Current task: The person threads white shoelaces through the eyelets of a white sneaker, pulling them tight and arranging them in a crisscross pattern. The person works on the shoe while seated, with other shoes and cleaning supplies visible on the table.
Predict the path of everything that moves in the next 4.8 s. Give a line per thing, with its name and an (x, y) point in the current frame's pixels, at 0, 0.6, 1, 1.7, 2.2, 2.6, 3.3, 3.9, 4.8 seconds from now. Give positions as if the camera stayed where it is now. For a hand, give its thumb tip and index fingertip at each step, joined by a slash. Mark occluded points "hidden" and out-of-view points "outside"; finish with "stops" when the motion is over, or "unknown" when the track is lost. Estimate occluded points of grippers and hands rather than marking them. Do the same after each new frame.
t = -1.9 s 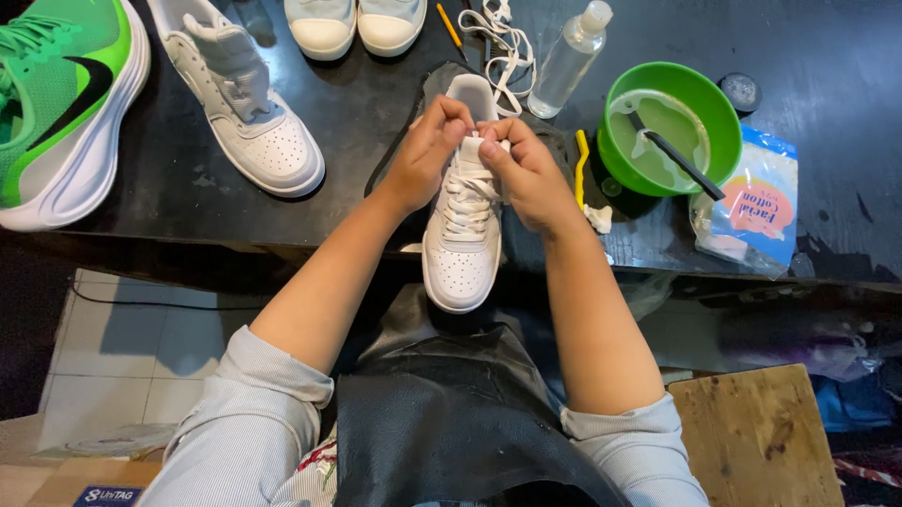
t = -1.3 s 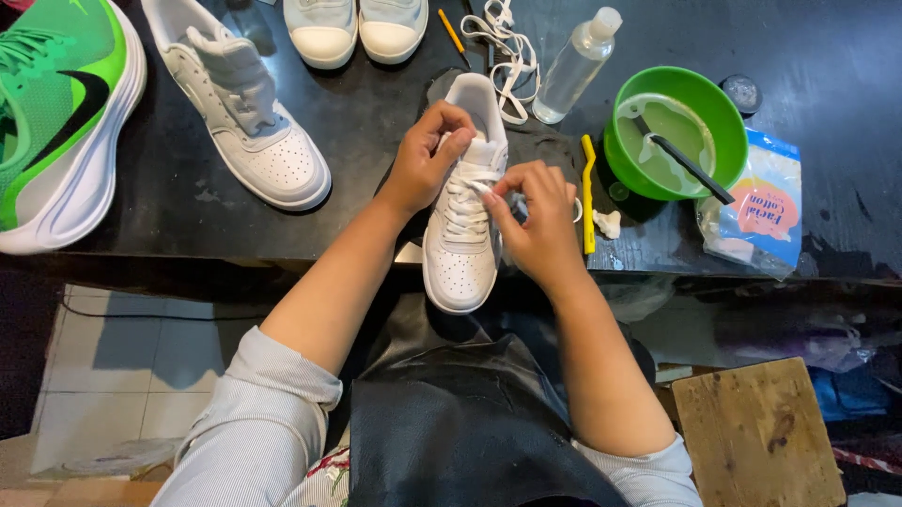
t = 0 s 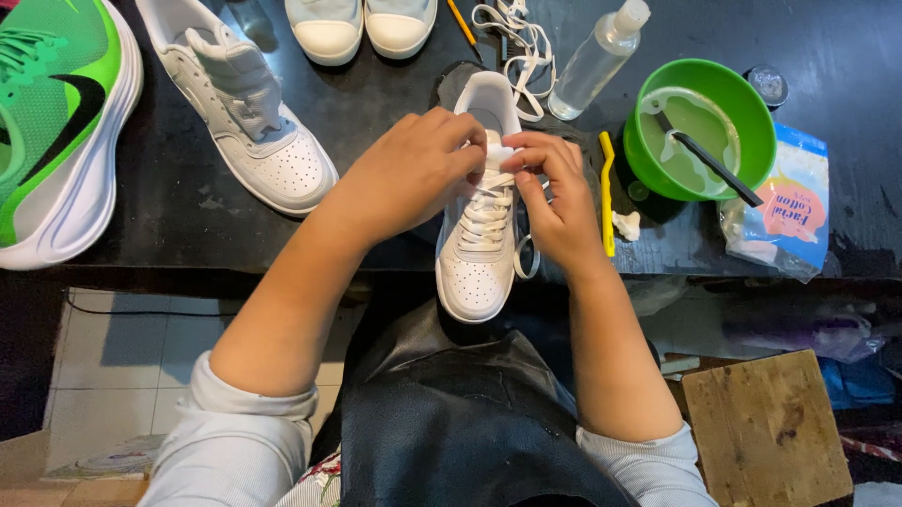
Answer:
left hand: (466, 182)/(465, 179) (470, 177)/(472, 170) (464, 181)/(459, 172) (464, 189)/(465, 181) (463, 191)/(471, 174) (473, 186)/(477, 191) (463, 181)/(480, 172) (467, 174)/(478, 146) (463, 166)/(476, 152)
right hand: (521, 167)/(505, 168) (531, 176)/(508, 168) (525, 181)/(507, 170) (521, 183)/(519, 174) (522, 185)/(526, 175) (530, 182)/(519, 182) (526, 151)/(528, 161) (522, 184)/(530, 191) (509, 163)/(519, 169)

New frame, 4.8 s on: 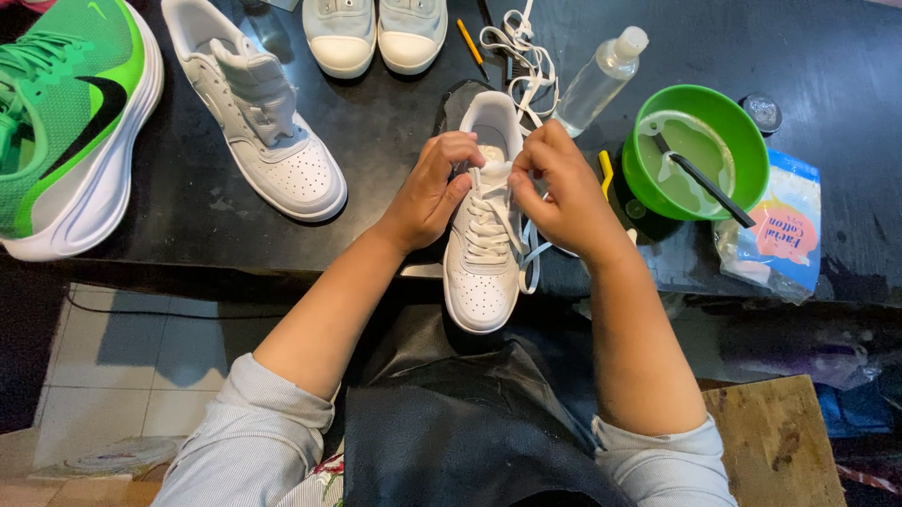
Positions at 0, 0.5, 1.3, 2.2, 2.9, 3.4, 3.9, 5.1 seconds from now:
white sneaker: (483, 223) (484, 222) (483, 225) (486, 229) (486, 227) (488, 228) (484, 226) (487, 181)
white shoelace: (492, 217) (494, 218) (494, 215) (498, 228) (497, 225) (495, 226) (493, 222) (487, 181)
left hand: (467, 176)/(480, 163) (483, 161)/(486, 158) (481, 155)/(485, 168) (478, 206)/(478, 195) (485, 209)/(477, 199) (483, 201)/(469, 195) (499, 158)/(488, 175) (490, 118)/(496, 130)
right hand: (511, 175)/(521, 181) (513, 175)/(520, 190) (495, 178)/(500, 187) (505, 175)/(510, 158) (507, 173)/(509, 168) (507, 194)/(513, 193) (515, 174)/(516, 172) (501, 167)/(511, 161)

